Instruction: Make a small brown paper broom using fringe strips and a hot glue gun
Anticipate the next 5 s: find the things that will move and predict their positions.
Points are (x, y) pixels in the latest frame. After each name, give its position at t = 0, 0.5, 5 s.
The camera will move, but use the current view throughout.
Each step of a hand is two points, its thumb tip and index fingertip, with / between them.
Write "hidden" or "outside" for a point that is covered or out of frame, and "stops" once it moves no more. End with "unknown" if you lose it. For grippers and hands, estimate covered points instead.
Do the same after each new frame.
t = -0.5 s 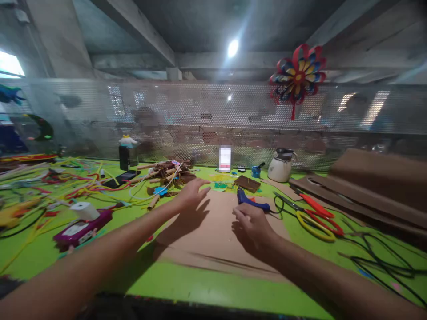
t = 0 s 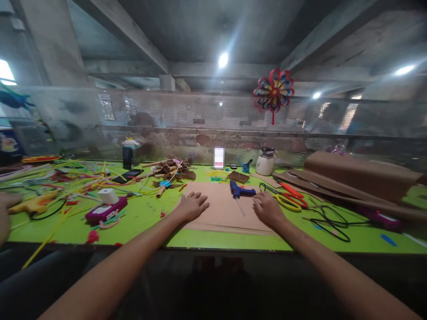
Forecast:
large brown paper sheet: (357, 176) (357, 176) (263, 142)
left hand: (208, 204)/(208, 200) (209, 203)/(208, 198) (208, 179)/(207, 160)
right hand: (254, 200)/(253, 202) (254, 201)/(255, 196) (276, 159)/(266, 155)

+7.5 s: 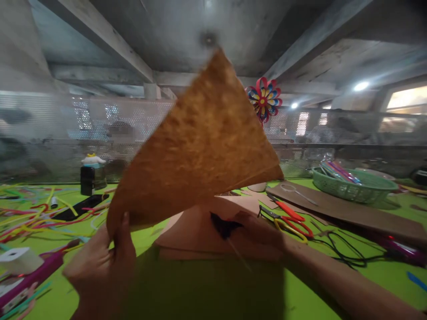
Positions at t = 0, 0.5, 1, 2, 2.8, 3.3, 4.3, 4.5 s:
large brown paper sheet: (204, 151) (345, 273) (390, 257) (341, 198) (330, 202) stops
scissors with yellow and red handles: (286, 222) (286, 222) (286, 222) (286, 222) (300, 218) (310, 218) (329, 218) (329, 218)
stack of flat tan paper sheets: (207, 233) (207, 233) (207, 233) (207, 233) (207, 233) (207, 233) (203, 251) (201, 249)
left hand: (123, 223)/(124, 220) (214, 265)/(253, 252) (288, 217)/(297, 212) (281, 207)/(283, 205) (197, 257)/(199, 238) (195, 255)/(199, 242) (188, 212)/(185, 213) (191, 211)/(191, 205)

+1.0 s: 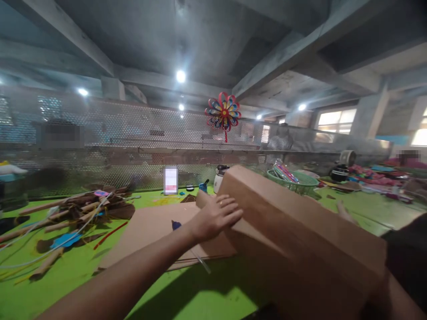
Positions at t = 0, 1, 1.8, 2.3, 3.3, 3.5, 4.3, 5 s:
pleated brown paper piece with yellow string: (189, 199) (189, 199) (189, 199) (189, 199) (189, 199) (189, 199) (189, 207) (189, 209)
large brown paper sheet: (300, 240) (282, 197) (271, 202) stops
scissors with yellow and red handles: (243, 225) (243, 225) (254, 218) (262, 217) (277, 216) stops
stack of flat tan paper sheets: (163, 233) (163, 233) (163, 233) (163, 233) (159, 275) (171, 293) stops
left hand: (234, 219)/(243, 214) (236, 210)/(239, 208) (149, 278)/(155, 255) (145, 276)/(153, 260) (144, 228)/(141, 229) (147, 226)/(149, 219) (150, 225)/(154, 217) (152, 217)/(155, 215)
right hand: (338, 193)/(300, 193) (313, 181)/(315, 178) (256, 219)/(251, 209) unknown

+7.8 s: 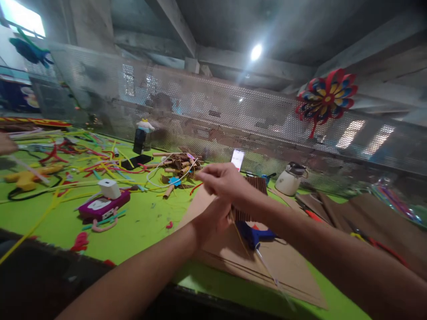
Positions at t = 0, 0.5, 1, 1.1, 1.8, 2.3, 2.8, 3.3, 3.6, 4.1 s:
pleated brown paper piece with yellow string: (254, 191) (240, 208) (238, 202) (239, 201) (228, 206) (230, 206) (232, 205) (237, 204) stops
right hand: (197, 179)/(200, 189) (227, 159)/(225, 165) (218, 154)/(217, 161) (222, 154)/(221, 160) (223, 157)/(219, 162) (194, 160)/(191, 168) (205, 160)/(206, 168) (220, 159)/(220, 166) (227, 157)/(225, 163) (246, 177)/(244, 181)

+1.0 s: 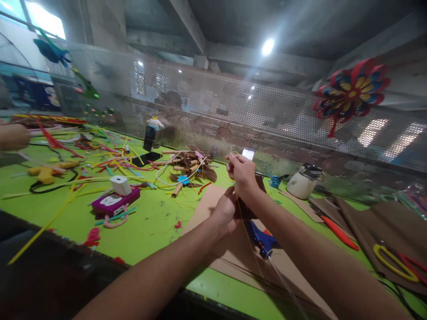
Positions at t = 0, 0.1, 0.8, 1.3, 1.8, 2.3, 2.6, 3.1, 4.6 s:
pleated brown paper piece with yellow string: (250, 203) (250, 202) (239, 207) (241, 207) (243, 206) (248, 205) (249, 204) (250, 204) (263, 224)
left hand: (241, 187)/(246, 188) (244, 191)/(245, 187) (243, 195)/(239, 194) unknown
right hand: (230, 152)/(228, 159) (233, 151)/(232, 158) (236, 155)/(231, 160) (207, 158)/(203, 166) (216, 158)/(217, 166) (231, 157)/(231, 164) (237, 155)/(235, 161) (257, 177)/(255, 181) (273, 202)/(268, 203)

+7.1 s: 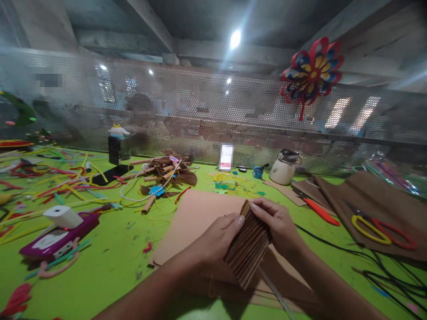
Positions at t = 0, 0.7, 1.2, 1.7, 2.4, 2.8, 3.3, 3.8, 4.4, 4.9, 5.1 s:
pleated brown paper piece with yellow string: (248, 244) (251, 245) (242, 225) (248, 229) (253, 226) (245, 218) (213, 199) (213, 199) (214, 201) (218, 198) (223, 199)
left hand: (249, 218)/(256, 229) (264, 245)/(263, 240) (250, 226)/(250, 225) (252, 228)/(251, 240) (252, 227)/(260, 230) (246, 219)/(250, 229) (217, 196)/(220, 195) (217, 195)/(220, 195) (218, 197)/(221, 195) (220, 197)/(222, 199) (226, 200)/(227, 200)
right hand: (252, 207)/(247, 210) (247, 207)/(242, 208) (257, 200)/(248, 206) (256, 203)/(252, 209) (267, 202)/(270, 210) (269, 197)/(268, 198) (213, 245)/(219, 262) (205, 252)/(216, 274) (211, 258)/(221, 278) (217, 260)/(227, 281) (245, 219)/(243, 224)

